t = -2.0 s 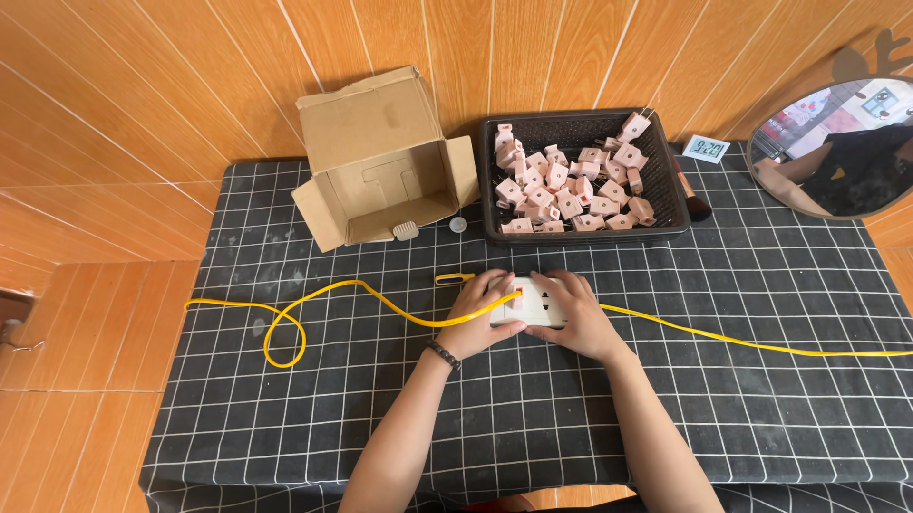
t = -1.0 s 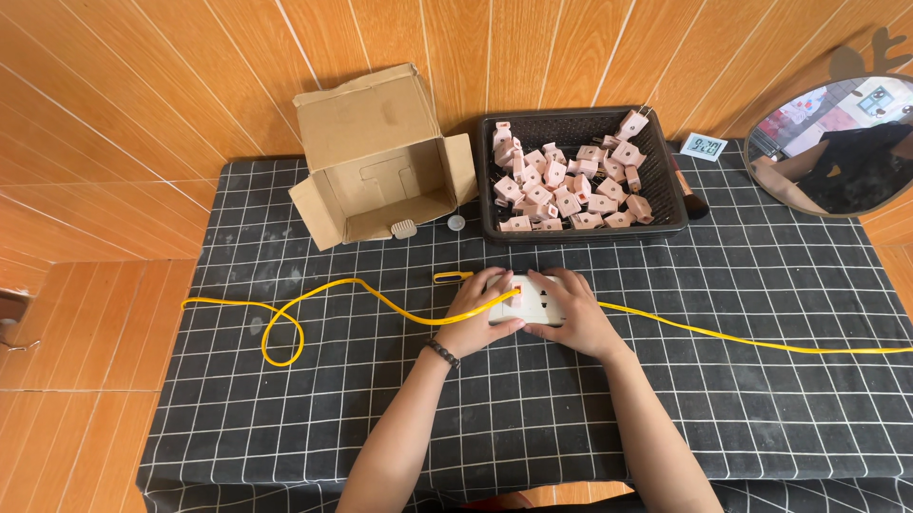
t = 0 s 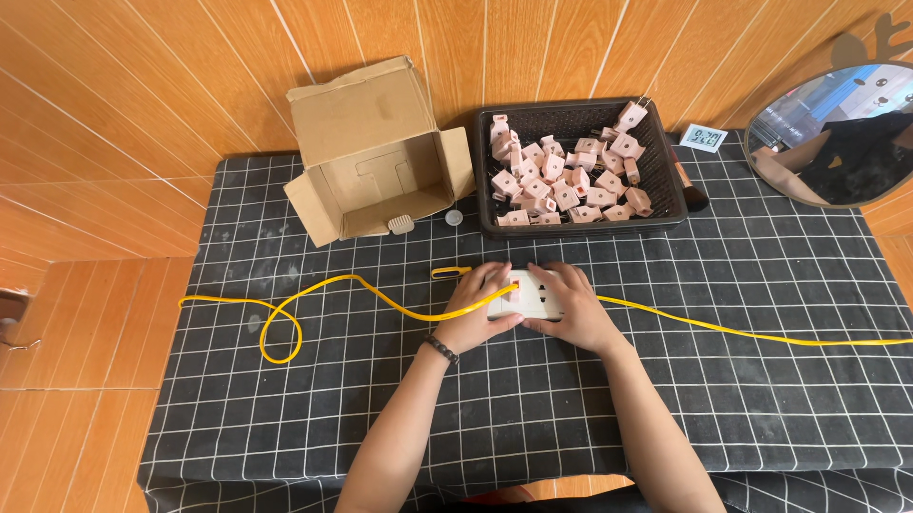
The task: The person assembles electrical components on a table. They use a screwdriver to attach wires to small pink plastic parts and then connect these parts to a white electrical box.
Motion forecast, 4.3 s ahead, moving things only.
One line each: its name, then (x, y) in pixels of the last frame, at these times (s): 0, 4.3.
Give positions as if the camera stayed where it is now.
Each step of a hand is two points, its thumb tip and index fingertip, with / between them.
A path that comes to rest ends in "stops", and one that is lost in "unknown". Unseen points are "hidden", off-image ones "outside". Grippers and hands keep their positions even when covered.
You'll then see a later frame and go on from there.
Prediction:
right hand: (525, 325)/(530, 265) outside

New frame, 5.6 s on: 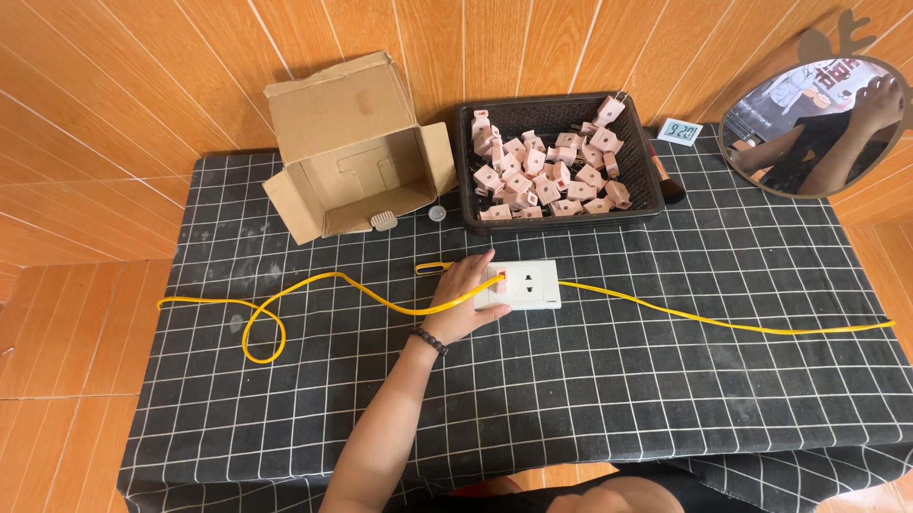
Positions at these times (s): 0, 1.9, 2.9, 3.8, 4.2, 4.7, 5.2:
pink plug with yellow cord: (501, 281) (501, 281) (501, 281) (501, 281) (501, 281) (499, 281) (524, 281)
left hand: (507, 308)/(495, 253) (506, 311)/(491, 252) (508, 309)/(496, 252) (506, 308)/(490, 249) (506, 308)/(495, 261) (505, 288)/(506, 263) (521, 291)/(521, 267)
right hand: (748, 477)/(780, 471) (597, 409)/(552, 382) (510, 309)/(522, 255) (511, 307)/(523, 249) (511, 307)/(516, 260) (510, 319)/(517, 260) (510, 319)/(516, 260)

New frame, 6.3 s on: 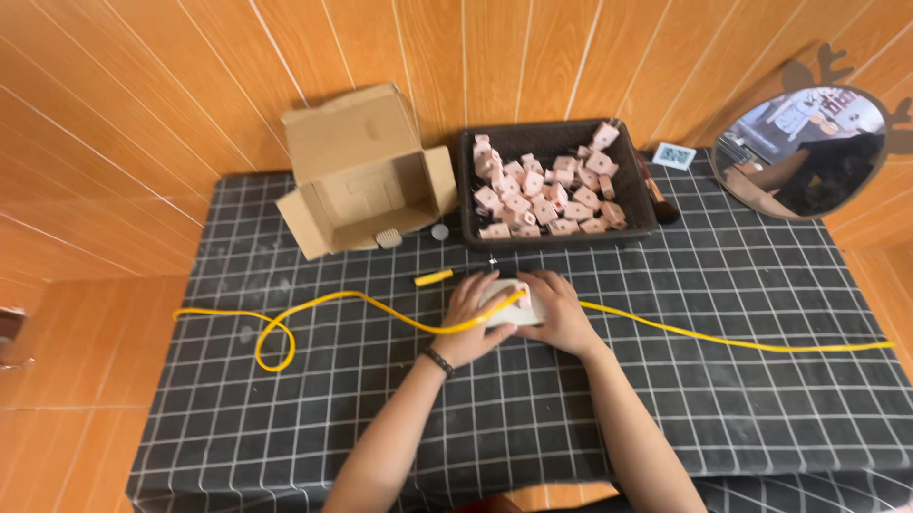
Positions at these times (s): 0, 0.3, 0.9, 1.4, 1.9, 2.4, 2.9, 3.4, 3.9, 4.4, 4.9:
left hand: (517, 325)/(516, 286) (509, 327)/(499, 273) stops

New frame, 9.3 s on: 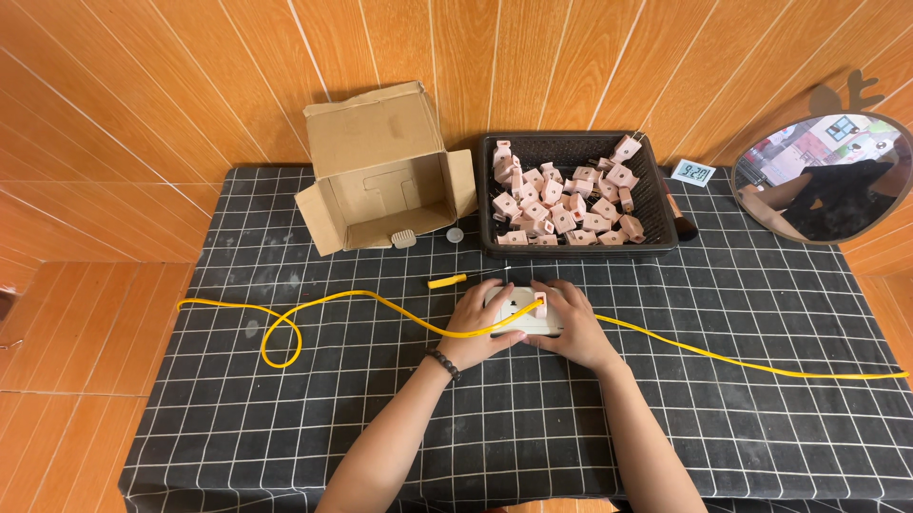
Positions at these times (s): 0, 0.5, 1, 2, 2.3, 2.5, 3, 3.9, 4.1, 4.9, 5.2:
white socket box with yellow cord: (525, 311) (525, 311) (525, 310) (526, 311) (517, 313) (517, 313) (686, 323) (720, 318) stops
pink plug with yellow cord: (541, 304) (541, 304) (541, 304) (541, 304) (531, 314) (534, 326) (522, 315) (553, 296) (551, 293) (546, 290) (558, 286)
yellow and black screwdriver: (456, 279) (456, 279) (456, 279) (456, 279) (456, 279) (456, 279) (456, 279) (456, 279) (456, 279) (468, 287) (475, 289)
left hand: (522, 333)/(513, 284) (522, 334)/(514, 283) (523, 333)/(513, 282) (523, 334)/(512, 283) (540, 331)/(536, 289) (536, 337)/(537, 318) (526, 323)/(531, 303) (544, 355)/(551, 341) (498, 330)/(510, 319) (462, 294)/(469, 273) (470, 290)/(476, 278)
right hand: (524, 343)/(533, 282) (523, 344)/(532, 282) (523, 343)/(535, 282) (524, 343)/(535, 284) (521, 341)/(526, 291) (517, 339)/(530, 289) (654, 322)/(722, 321) (569, 282)/(544, 270) (566, 282)/(545, 268) (560, 285)/(544, 265) (572, 279)/(553, 261)

